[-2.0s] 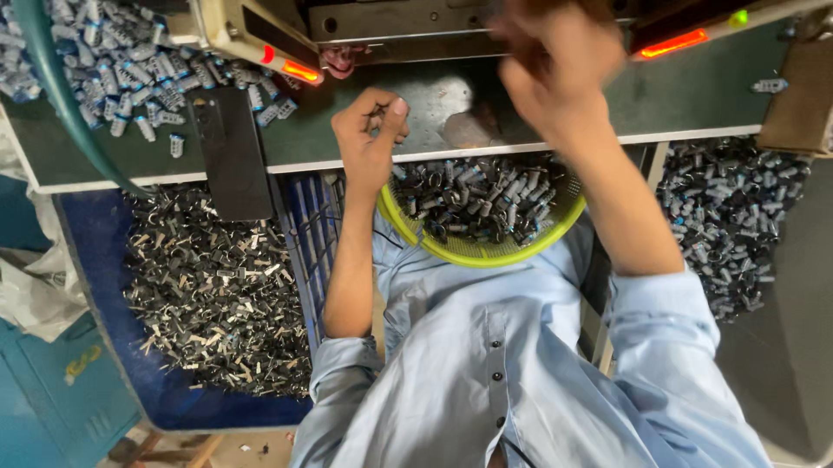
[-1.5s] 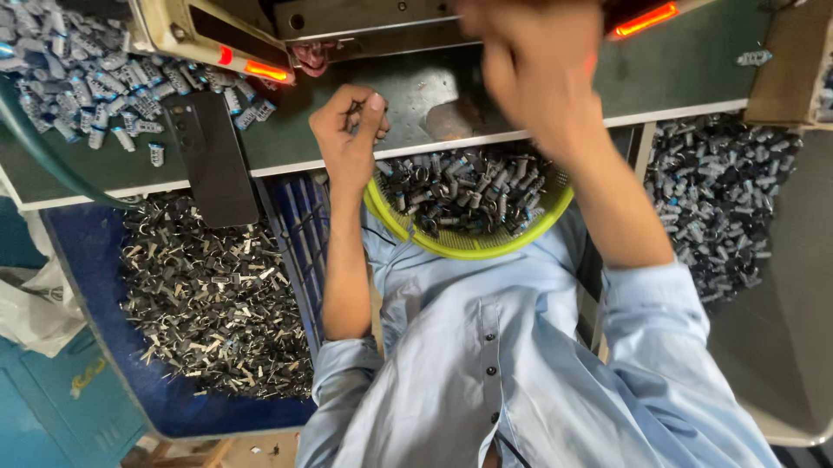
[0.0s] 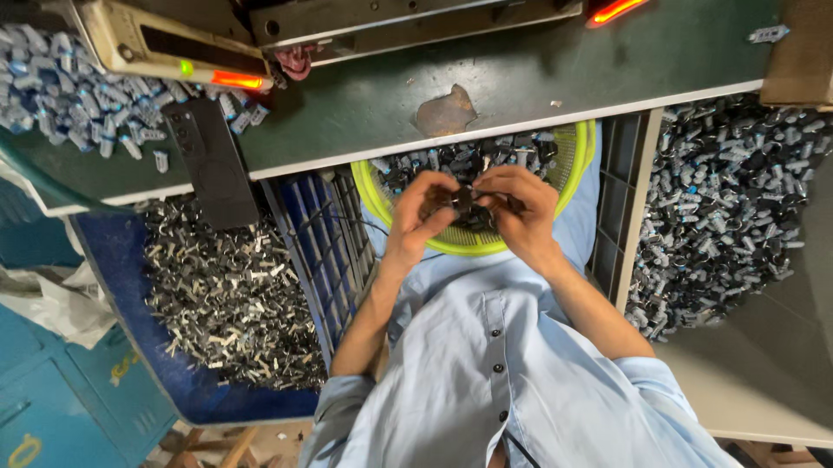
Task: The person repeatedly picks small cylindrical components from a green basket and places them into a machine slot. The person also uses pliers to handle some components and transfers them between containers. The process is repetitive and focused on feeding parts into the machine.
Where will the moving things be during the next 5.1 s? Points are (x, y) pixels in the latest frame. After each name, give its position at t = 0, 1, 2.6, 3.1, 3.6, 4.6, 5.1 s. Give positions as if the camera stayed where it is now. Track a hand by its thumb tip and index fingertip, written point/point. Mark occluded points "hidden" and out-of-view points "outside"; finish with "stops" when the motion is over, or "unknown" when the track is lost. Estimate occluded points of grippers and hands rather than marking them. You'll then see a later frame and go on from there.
grey cylindrical component with blue cap: (469, 196) (557, 184) hidden hidden hidden hidden hidden
grey cylindrical component with blue cap: hidden hidden hidden (439, 216) (477, 204) (541, 175) (500, 87)
left hand: (460, 215)/(452, 191) (505, 174)/(501, 160) (314, 236)/(370, 246) (413, 230)/(428, 208) (454, 217)/(453, 210) (479, 172)/(471, 150) (485, 183)/(497, 171)
right hand: (484, 198)/(482, 187) (557, 180)/(578, 173) unknown

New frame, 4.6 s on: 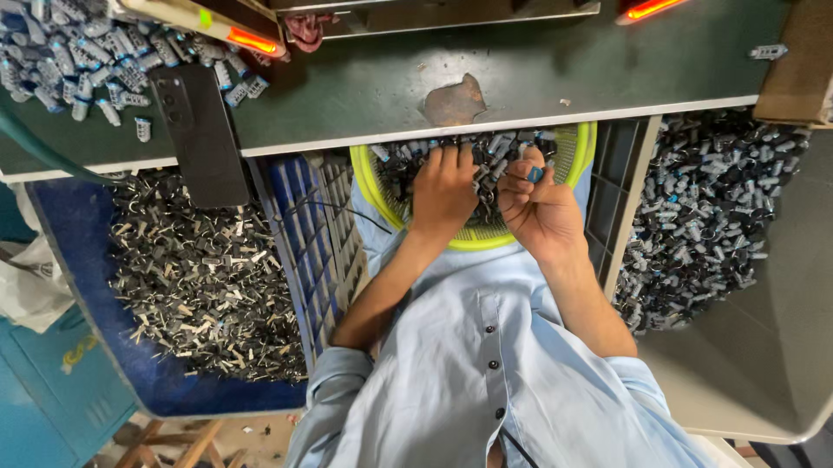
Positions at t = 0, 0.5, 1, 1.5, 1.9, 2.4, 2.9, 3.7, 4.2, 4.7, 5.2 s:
grey cylindrical component with blue cap: (536, 174) (511, 80) hidden hidden hidden hidden hidden hidden hidden hidden hidden
grey cylindrical component with blue cap: hidden (487, 178) (471, 206) (468, 200) (488, 188) hidden hidden hidden hidden hidden hidden
left hand: (474, 168)/(468, 145) (479, 179)/(492, 168) (472, 219)/(466, 213) (461, 211)/(453, 187) (464, 204)/(462, 190) (450, 203)/(455, 202) (431, 206)/(437, 213) (443, 250)/(440, 237) (450, 207)/(446, 198) (491, 190)/(478, 174) (469, 197)/(473, 174)
right hand: (539, 162)/(536, 163) (507, 88)/(555, 68) outside (487, 199)/(487, 198) (498, 181)/(511, 166) outside (468, 189)/(470, 190) (479, 200)/(503, 184) unknown

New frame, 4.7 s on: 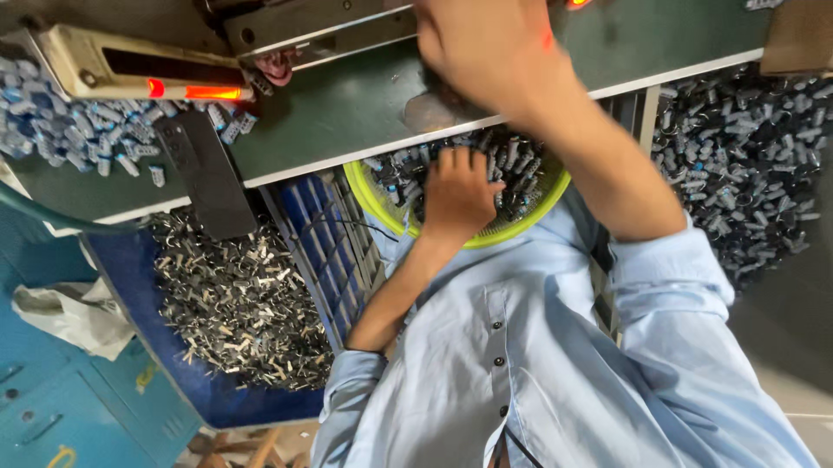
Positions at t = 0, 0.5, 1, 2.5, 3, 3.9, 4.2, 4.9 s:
grey cylindrical component with blue cap: hidden hidden hidden hidden hidden (501, 193) (518, 136) hidden
left hand: (496, 184)/(480, 169) (473, 194)/(474, 171) (479, 205)/(470, 198) (318, 292)/(337, 286) (458, 211)/(457, 207) (468, 219)/(461, 208) (434, 205)/(437, 202) (401, 222)/(422, 231)

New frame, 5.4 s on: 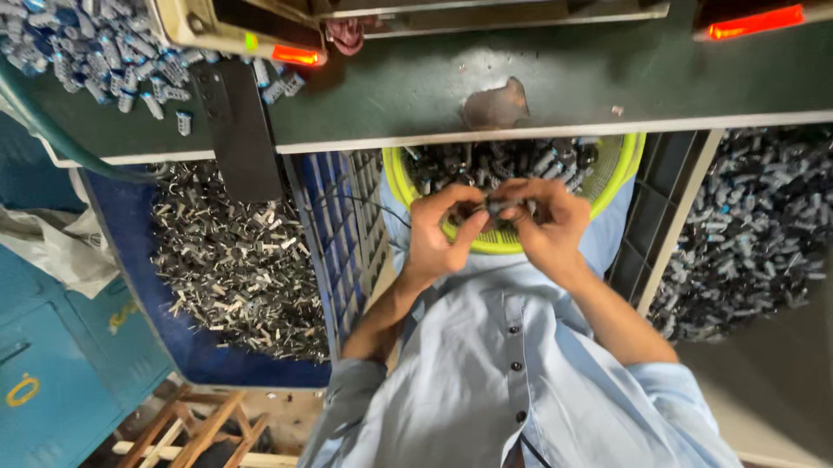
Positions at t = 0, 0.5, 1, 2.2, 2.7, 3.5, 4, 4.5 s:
grey cylindrical component with blue cap: (497, 208) (522, 196) hidden hidden hidden hidden hidden hidden
grey cylindrical component with blue cap: hidden hidden hidden (494, 198) (508, 198) (464, 195) (436, 180) (447, 189)
left hand: (486, 214)/(481, 202) (304, 248)/(348, 263) (451, 225)/(452, 217) (476, 210)/(487, 201) (488, 209)/(499, 201) (455, 204)/(454, 184) (429, 177)/(425, 163) (424, 197)/(427, 179)
right hand: (509, 207)/(518, 199) (521, 187)/(532, 177) (514, 190)/(522, 182) (762, 162)/(756, 168) unknown

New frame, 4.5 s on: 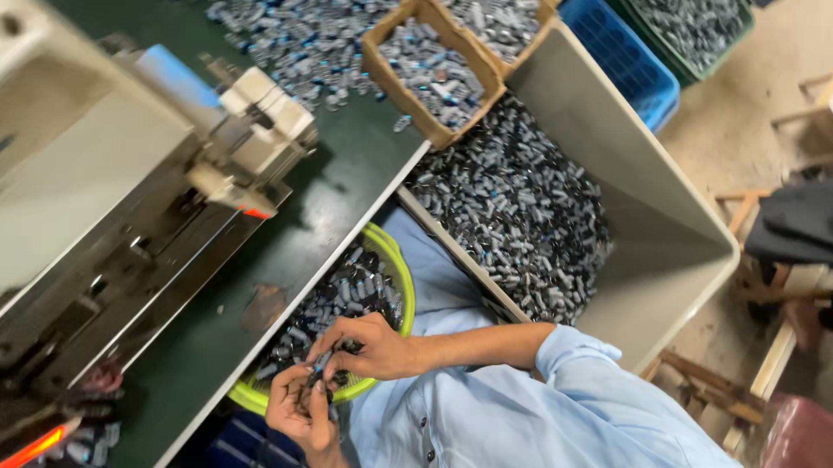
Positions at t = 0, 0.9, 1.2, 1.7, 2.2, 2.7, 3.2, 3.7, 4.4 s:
grey cylindrical component with blue cap: hidden hidden hidden hidden hidden (361, 324) (359, 310) (359, 297) (181, 227)
black ring clip with metal tab: hidden (330, 381) (355, 386) hidden hidden hidden hidden hidden hidden
left hand: (318, 382)/(308, 368) (322, 385)/(317, 374) (339, 401)/(331, 385) (375, 357)/(361, 338) (345, 364)/(339, 349) (351, 337)/(342, 328) (346, 340)/(335, 337) outside/(280, 447) (241, 306)/(255, 319)
right hand: (331, 359)/(325, 349) (167, 272)/(101, 272) (367, 253)/(342, 242) unknown

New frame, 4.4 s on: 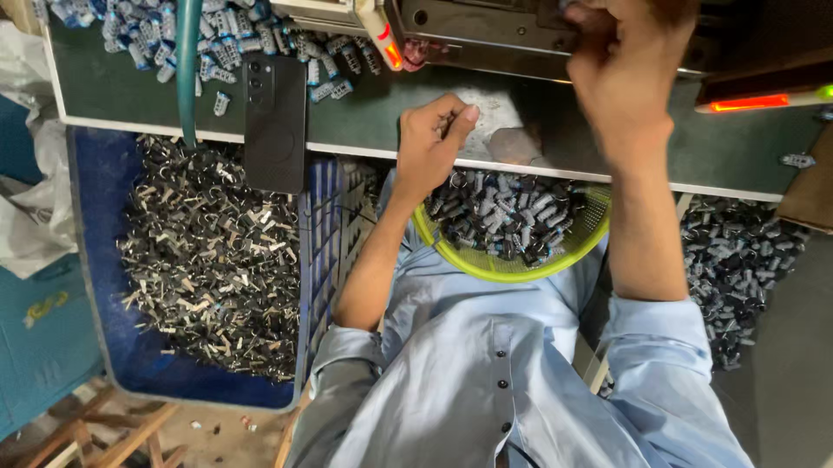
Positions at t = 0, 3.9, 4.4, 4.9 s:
grey cylindrical component with blue cap: hidden outside (600, 265) (566, 267)
left hand: (471, 113)/(460, 132) (498, 98)/(488, 106) unknown
right hand: (600, 35)/(590, 9) outside (598, 255)/(611, 246) (566, 262)/(557, 247)

